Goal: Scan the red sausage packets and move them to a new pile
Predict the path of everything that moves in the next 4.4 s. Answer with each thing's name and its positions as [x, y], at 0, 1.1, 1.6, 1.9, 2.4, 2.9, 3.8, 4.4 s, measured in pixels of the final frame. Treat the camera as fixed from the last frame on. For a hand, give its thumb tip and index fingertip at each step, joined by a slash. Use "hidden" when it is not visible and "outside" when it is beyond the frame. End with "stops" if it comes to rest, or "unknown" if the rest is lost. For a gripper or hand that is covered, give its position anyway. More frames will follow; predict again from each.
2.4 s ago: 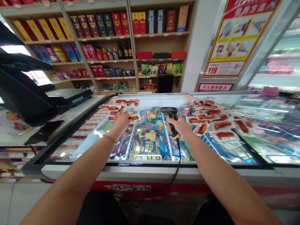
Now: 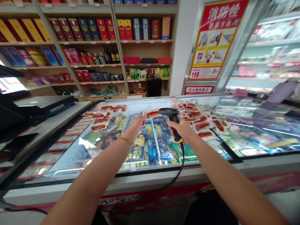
black and yellow barcode scanner: [173, 121] [170, 115] [154, 124] [154, 126] [152, 126] [151, 127] [145, 128] [144, 130]
red sausage packet: [98, 128] [98, 128] [115, 127] [125, 126] [130, 126] [129, 124] [127, 117] [128, 118]
left hand: [147, 117]/[147, 116] [138, 115]/[138, 112] unknown
right hand: [166, 122]/[170, 122] [164, 115]/[166, 115] [148, 126]/[151, 126] [148, 127]/[152, 127] [147, 129]/[151, 129] [146, 130]/[150, 129] [141, 134]/[146, 134] [141, 136]/[145, 136]

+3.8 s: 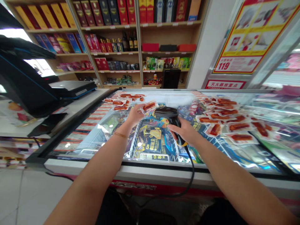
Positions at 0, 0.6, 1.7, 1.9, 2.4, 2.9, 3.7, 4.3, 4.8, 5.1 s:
black and yellow barcode scanner: [172, 120] [170, 122] [292, 125] [282, 124] [199, 108] [182, 116] [178, 119] [171, 120] [168, 122] [171, 120]
red sausage packet: [149, 106] [149, 107] [242, 114] [243, 116] [229, 112] stops
red sausage packet: [120, 108] [120, 108] [120, 108] [120, 108] [120, 108] [121, 107] [151, 115] [151, 108] stops
left hand: [145, 116]/[146, 106] [145, 116]/[146, 106] [226, 119]/[239, 111] [229, 118]/[237, 112] [150, 108]/[149, 103] [126, 109]/[120, 107] [149, 119]/[142, 115] [145, 109]/[147, 111] stops
right hand: [167, 125]/[171, 126] [166, 128]/[170, 128] [273, 121]/[283, 125] [264, 121]/[273, 124] [191, 108]/[194, 109] [176, 117]/[179, 117] [172, 120]/[175, 120] [166, 125]/[170, 125] [165, 128]/[167, 127] [166, 126]/[169, 125]

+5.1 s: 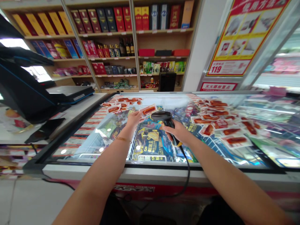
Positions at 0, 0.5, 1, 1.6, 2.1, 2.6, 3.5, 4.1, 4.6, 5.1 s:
black and yellow barcode scanner: [166, 122] [227, 118] [265, 124] [194, 113] [180, 119] [181, 120] [180, 120] [178, 122] stops
red sausage packet: [149, 110] [188, 112] [229, 116] stops
red sausage packet: hidden hidden hidden hidden [115, 110] [109, 109] [163, 118] [159, 115] [160, 111] [157, 110]
left hand: [144, 111]/[144, 114] [181, 112]/[179, 115] [220, 112]/[217, 110] [148, 111]/[143, 105] [123, 113]/[118, 108] [117, 112]/[116, 109] [154, 116]/[150, 118] [153, 114]/[154, 112] [157, 112]/[156, 108] [157, 112]/[153, 106]
right hand: [162, 128]/[165, 127] [217, 119]/[223, 123] [253, 123]/[259, 125] [187, 114]/[190, 115] [173, 119]/[176, 120] [174, 119]/[178, 120] [174, 120]/[177, 122] [172, 123]/[175, 123] stops

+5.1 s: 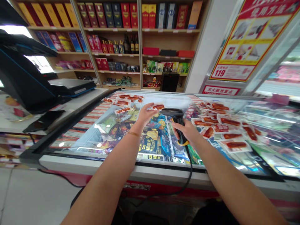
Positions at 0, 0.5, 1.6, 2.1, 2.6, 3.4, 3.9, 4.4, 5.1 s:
black and yellow barcode scanner: [177, 121] [176, 122] [175, 122] [206, 122] [269, 127] [181, 115] [178, 120] [175, 121] [167, 123]
red sausage packet: [158, 108] [157, 107] [159, 106] [177, 111] [228, 112] stops
red sausage packet: [123, 111] [123, 111] [123, 111] [123, 111] [123, 111] [124, 109] [137, 111] [151, 115] [150, 109]
left hand: [158, 110]/[155, 104] [158, 113]/[154, 105] [156, 115]/[154, 103] [172, 119]/[173, 107] [217, 116]/[225, 105] [124, 111]/[119, 109] [135, 115]/[134, 110] [149, 118]/[149, 114] [147, 114]/[150, 106]
right hand: [171, 123]/[174, 124] [170, 124]/[175, 125] [170, 125]/[173, 126] [199, 122]/[201, 122] [254, 123]/[260, 126] [174, 114]/[177, 114] [171, 120]/[174, 120] [170, 122]/[173, 122] [162, 127]/[165, 127]

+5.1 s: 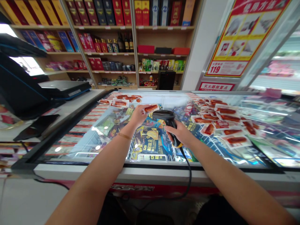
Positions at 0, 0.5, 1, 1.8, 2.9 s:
black and yellow barcode scanner: [168, 122] [168, 123] [189, 115] [256, 109] [186, 115]
red sausage packet: [150, 109] [150, 108] [161, 109] [217, 102] [220, 104]
left hand: [147, 114]/[150, 106] [146, 115]/[149, 106] [157, 115]/[161, 106] [213, 105]/[212, 96] unknown
right hand: [164, 127]/[166, 126] [164, 127]/[166, 126] [184, 117]/[186, 117] [244, 108]/[248, 110] [180, 114]/[183, 116]

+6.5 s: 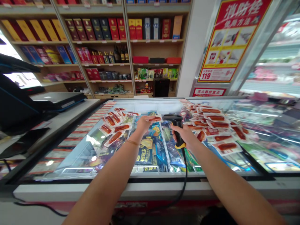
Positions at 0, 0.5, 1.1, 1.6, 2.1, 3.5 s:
black and yellow barcode scanner: [176, 127] [171, 129] [171, 129] [194, 122] [254, 118] [179, 126]
red sausage packet: [155, 119] [153, 113] [154, 114] [175, 113] [223, 109] [214, 113]
red sausage packet: [133, 114] [133, 114] [133, 114] [133, 114] [133, 114] [158, 119]
left hand: [152, 122]/[154, 117] [150, 120]/[153, 111] [151, 119]/[155, 112] [165, 119]/[169, 111] [206, 114]/[213, 107] [156, 119]/[156, 119]
right hand: [170, 126]/[172, 127] [165, 130]/[169, 131] [165, 131]/[169, 132] [187, 122]/[190, 123] [241, 118]/[247, 119] [173, 126]/[175, 126]

